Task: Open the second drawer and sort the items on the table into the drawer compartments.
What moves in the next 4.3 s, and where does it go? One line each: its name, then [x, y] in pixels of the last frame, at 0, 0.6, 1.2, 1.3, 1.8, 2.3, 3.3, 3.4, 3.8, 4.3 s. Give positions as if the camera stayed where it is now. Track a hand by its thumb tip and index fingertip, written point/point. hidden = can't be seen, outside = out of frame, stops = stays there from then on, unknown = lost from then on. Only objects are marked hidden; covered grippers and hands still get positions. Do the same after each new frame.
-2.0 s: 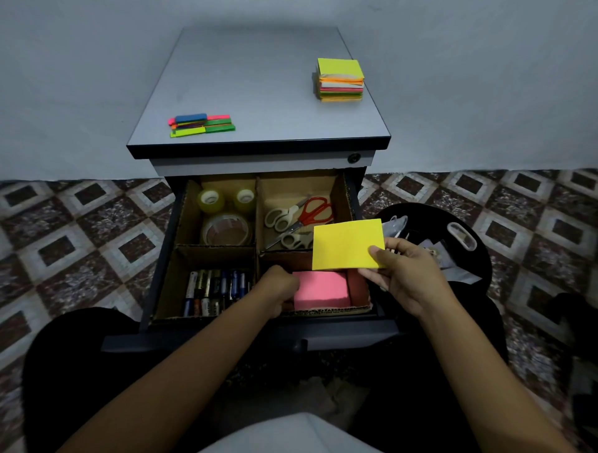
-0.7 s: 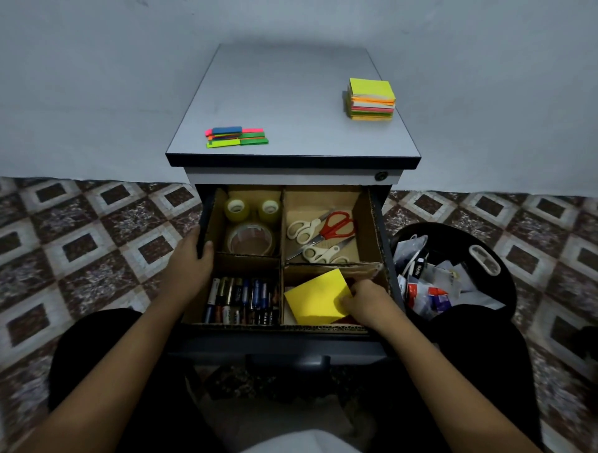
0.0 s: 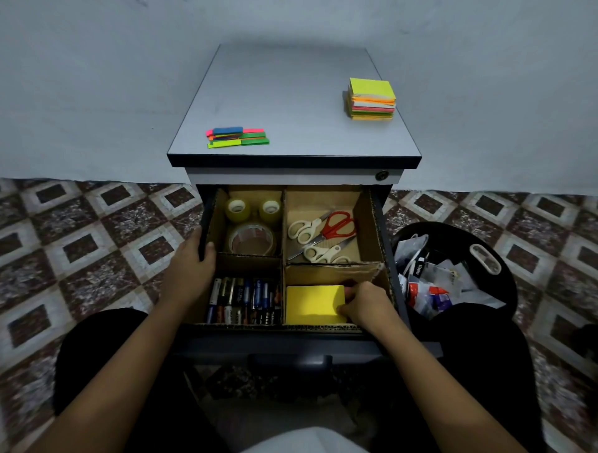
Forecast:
square yellow sticky note pad: [372, 89] [372, 89] [372, 89] [372, 89] [372, 89] [372, 87] [377, 72] [377, 78] [364, 155] [352, 261]
square pink sticky note pad: hidden hidden hidden hidden hidden hidden [376, 97] [374, 104] [332, 176] [317, 274]
orange sticky note pad with white backing: hidden hidden hidden hidden hidden hidden [374, 94] [375, 102] [361, 179] [347, 289]
white sticky note pad: hidden hidden hidden hidden hidden hidden hidden [347, 83] [332, 160] [321, 274]
left hand: [212, 240]/[198, 223] [213, 239]/[199, 223] [242, 193]/[238, 173] [265, 166]/[263, 155] [329, 93]/[337, 95] [350, 93]/[355, 92] [345, 87]/[351, 82] [345, 90]/[353, 88] [328, 158]/[340, 159] [312, 256]/[319, 259]
right hand: [341, 307]/[343, 307] [344, 300]/[342, 304] [352, 199]/[350, 193] [356, 171]/[356, 166] [401, 93]/[406, 102] [386, 94]/[390, 93] [389, 80]/[398, 79] [390, 88]/[398, 88] [378, 166]/[384, 164] [363, 270]/[364, 269]

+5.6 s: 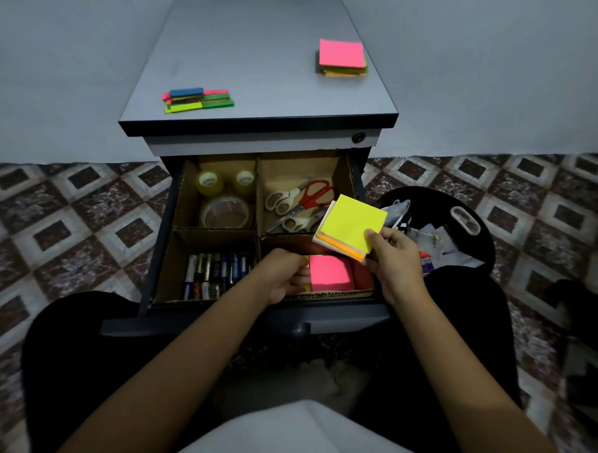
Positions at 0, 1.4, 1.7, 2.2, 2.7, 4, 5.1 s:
square yellow sticky note pad: [353, 222] [329, 243] [300, 268] [286, 276] [285, 283] hidden hidden
square pink sticky note pad: [331, 273] [298, 271] [298, 271] [298, 271] [298, 271] hidden hidden
orange sticky note pad with white backing: [341, 247] [256, 241] [240, 238] [247, 242] [285, 245] [342, 228] [287, 269]
white sticky note pad: [322, 229] [224, 250] [208, 249] [216, 252] [254, 251] [330, 272] hidden
left hand: [305, 264]/[313, 266] [228, 236]/[235, 236] [212, 236]/[219, 235] [219, 240]/[227, 239] [259, 242]/[263, 239] [311, 265]/[314, 267] [177, 220]/[165, 204]
right hand: [367, 229]/[365, 235] [349, 243]/[354, 243] [318, 272]/[322, 268] [307, 274]/[306, 275] [300, 246]/[300, 246] [358, 231]/[359, 230] [301, 270]/[307, 266]

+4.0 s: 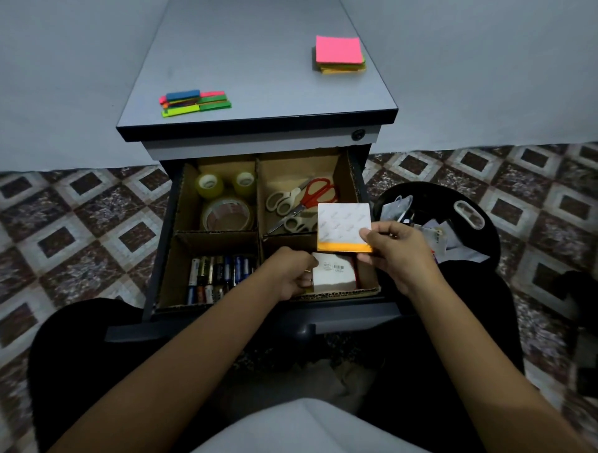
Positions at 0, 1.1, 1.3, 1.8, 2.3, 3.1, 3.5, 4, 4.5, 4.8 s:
orange sticky note pad with white backing: [344, 227] [291, 269] [293, 273] [292, 275] stops
square pink sticky note pad: [338, 50] [338, 50] [338, 50] [338, 50] [338, 50] [338, 50] [341, 49] [339, 41] [339, 46] [330, 158]
orange sticky note pad with white backing: hidden hidden hidden hidden hidden [331, 65] [335, 70] [337, 66] [329, 82] [301, 181]
left hand: [314, 265]/[317, 267] [178, 225]/[166, 208] [186, 226]/[166, 209] [187, 229]/[168, 209] [198, 214]/[180, 186] [296, 54]/[293, 33] [314, 44]/[318, 38] [308, 50]/[312, 46] [303, 70]/[314, 73] [298, 161]/[309, 162]
right hand: [361, 229]/[362, 229] [305, 271]/[310, 266] [309, 273]/[315, 270] [311, 269]/[310, 275] [302, 203]/[302, 211] [365, 47]/[371, 47] [358, 59]/[366, 50] [351, 41]/[359, 40] [358, 48]/[363, 48] [345, 157]/[345, 154]

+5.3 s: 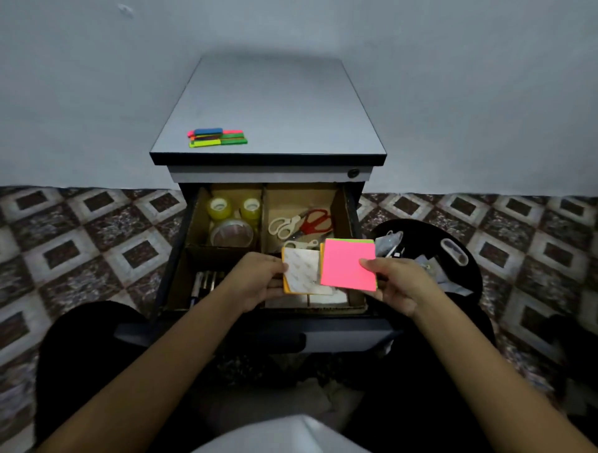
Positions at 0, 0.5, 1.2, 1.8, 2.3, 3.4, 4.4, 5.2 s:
square pink sticky note pad: [349, 264] [363, 253] [339, 266] [314, 271] [290, 290] [286, 300] stops
orange sticky note pad with white backing: [304, 271] [327, 287] [324, 300] [324, 300] [324, 300] [324, 300] [324, 300] hidden
square orange sticky note pad: hidden [338, 249] [302, 268] [235, 253] [221, 254] [277, 263] [317, 249] [297, 267]
square green sticky note pad: hidden hidden [309, 267] [264, 255] [252, 253] [309, 265] [349, 243] [331, 261]
left hand: [287, 268]/[296, 268] [308, 284]/[314, 281] [302, 246]/[316, 258] [250, 249]/[251, 243] [237, 248]/[240, 244] [280, 260]/[291, 257] [301, 286]/[311, 281] [293, 266]/[295, 265]
right hand: [357, 265]/[359, 263] [371, 257]/[373, 253] [350, 262]/[340, 258] [333, 270]/[338, 274] [308, 288]/[309, 289] [317, 263]/[321, 265] [357, 243]/[359, 241] [341, 259]/[341, 257]

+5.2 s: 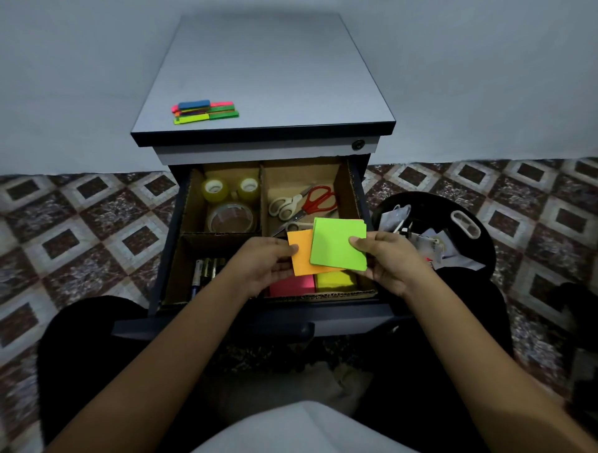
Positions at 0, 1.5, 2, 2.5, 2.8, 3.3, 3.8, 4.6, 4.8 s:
square orange sticky note pad: [302, 253] [283, 283] [283, 283] [283, 283] hidden hidden hidden hidden hidden
square green sticky note pad: [338, 244] [305, 242] [292, 247] [322, 265] [290, 273] [287, 276] [293, 288] stops
square green sticky note pad: hidden hidden [263, 236] [250, 236] [248, 237] [247, 240] [294, 246] [349, 225] [348, 230]
square yellow sticky note pad: hidden hidden hidden hidden hidden hidden [258, 238] [331, 270] [328, 272]
left hand: [297, 250]/[299, 249] [285, 243]/[288, 242] [271, 245]/[277, 245] [232, 236]/[237, 236] [231, 237]/[234, 237] [230, 240]/[234, 239] [277, 245]/[273, 249] [322, 266]/[318, 274] [312, 274]/[309, 283]
right hand: [348, 240]/[349, 239] [315, 236]/[310, 236] [314, 242]/[316, 245] [340, 260]/[346, 257] [306, 271]/[313, 273] [296, 273]/[294, 265] [308, 240]/[307, 249] [362, 223]/[365, 229] [361, 227]/[362, 232]

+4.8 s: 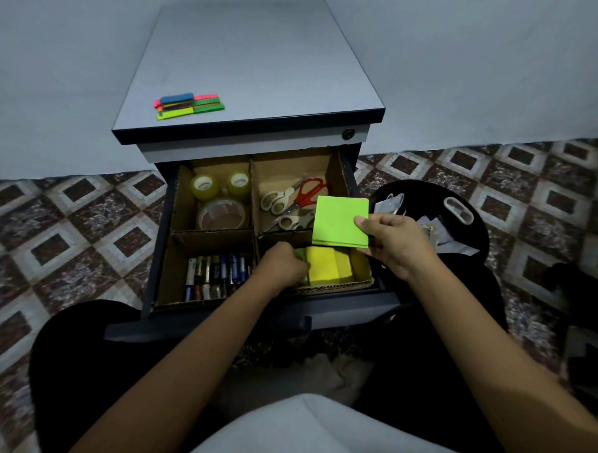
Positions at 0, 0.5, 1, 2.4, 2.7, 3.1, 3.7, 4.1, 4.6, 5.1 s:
square green sticky note pad: [341, 221] [321, 233] [302, 244] [286, 271] [284, 280] [284, 280] [284, 280] [284, 280] [284, 280] hidden
square pink sticky note pad: hidden hidden [273, 246] [252, 239] [278, 242] [315, 231] [331, 218] [327, 218] [308, 252] [287, 269]
square green sticky note pad: hidden hidden hidden [223, 249] [247, 250] [286, 253] [320, 264] [330, 264] [332, 280] [332, 280]
left hand: [307, 267]/[305, 277] [291, 226]/[307, 232] [276, 235]/[283, 240] [230, 233]/[237, 235] [256, 235]/[260, 238] [279, 240]/[286, 242] [300, 261]/[308, 264] [299, 265]/[306, 262] [213, 213]/[224, 205] [177, 222]/[163, 208]
right hand: [354, 217]/[356, 223] [340, 227]/[328, 228] [317, 240]/[314, 238] [311, 260]/[308, 258] [306, 223]/[300, 237] [332, 229]/[332, 231] [351, 216]/[350, 218] [348, 216]/[346, 218] [327, 249]/[330, 248] [302, 266]/[310, 267]

